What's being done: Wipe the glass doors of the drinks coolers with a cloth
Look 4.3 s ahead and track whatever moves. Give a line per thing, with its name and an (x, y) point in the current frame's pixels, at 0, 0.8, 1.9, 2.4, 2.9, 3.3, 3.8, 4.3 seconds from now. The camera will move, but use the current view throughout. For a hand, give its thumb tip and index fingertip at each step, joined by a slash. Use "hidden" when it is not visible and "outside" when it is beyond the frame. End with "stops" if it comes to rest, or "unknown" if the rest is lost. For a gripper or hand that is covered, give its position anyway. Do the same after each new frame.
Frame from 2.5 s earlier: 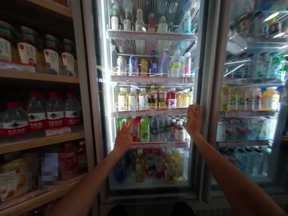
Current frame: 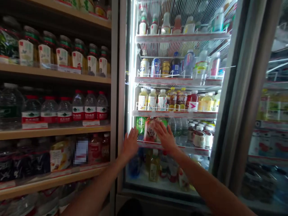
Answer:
small beige cloth: (156, 124) (187, 131) (198, 134) (175, 133) (159, 141) (147, 139) (138, 123) (131, 133)
left hand: (135, 143)/(138, 131) (155, 138)/(159, 127) (154, 146)/(158, 136) (150, 147)/(156, 137) (143, 145)/(147, 135) (134, 143)/(139, 133) (121, 145)/(126, 133) (115, 146)/(119, 134)
right hand: (161, 135)/(153, 127) (196, 139)/(185, 131) (202, 146)/(194, 135) (183, 144)/(173, 135) (168, 144)/(157, 138) (153, 141)/(144, 135) (143, 132)/(135, 124) (137, 144)/(129, 137)

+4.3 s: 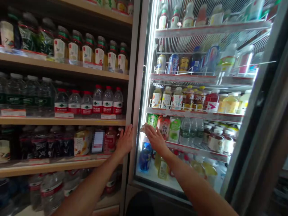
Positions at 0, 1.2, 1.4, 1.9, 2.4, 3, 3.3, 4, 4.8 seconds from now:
small beige cloth: (145, 129) (246, 116) (196, 115) (189, 105) (174, 104) (178, 100) (162, 91) (191, 100) (156, 94)
left hand: (130, 140)/(134, 129) (160, 124)/(162, 114) (157, 116)/(159, 105) (152, 113)/(154, 104) (158, 115)/(163, 106) (180, 107)/(182, 98) (172, 97)/(171, 86) (189, 107)/(194, 100) (165, 100)/(163, 89)
right hand: (151, 141)/(144, 133) (238, 120)/(239, 107) (209, 123)/(196, 115) (197, 114)/(187, 104) (177, 113)/(168, 105) (214, 116)/(218, 105) (222, 118)/(233, 106) (224, 121)/(231, 107) (222, 121)/(232, 107)

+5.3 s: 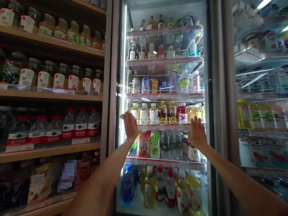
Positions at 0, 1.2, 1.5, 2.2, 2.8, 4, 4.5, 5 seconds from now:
small beige cloth: (126, 116) (165, 113) (144, 100) (172, 111) (139, 109) (143, 125) (150, 127) (149, 124)
left hand: (135, 121)/(131, 113) (163, 120)/(168, 112) (153, 104)/(151, 95) (173, 119)/(179, 113) (148, 114)/(146, 105) (143, 131)/(148, 124) (150, 133)/(155, 126) (148, 131)/(153, 124)
right hand: (190, 131)/(191, 118) (185, 129)/(182, 119) (198, 131)/(193, 120) (204, 133)/(198, 121) (191, 131)/(187, 120) (184, 132)/(180, 120) stops

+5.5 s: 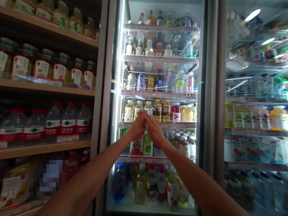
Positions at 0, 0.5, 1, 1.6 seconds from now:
small beige cloth: (143, 117) (150, 113) (167, 113) (168, 113)
left hand: (145, 125)/(145, 113) (136, 125)/(130, 114) (139, 125)/(133, 112) (137, 125)/(133, 112)
right hand: (149, 127)/(144, 118) (152, 118)/(149, 111) (168, 119)/(166, 111) (169, 119)/(166, 112)

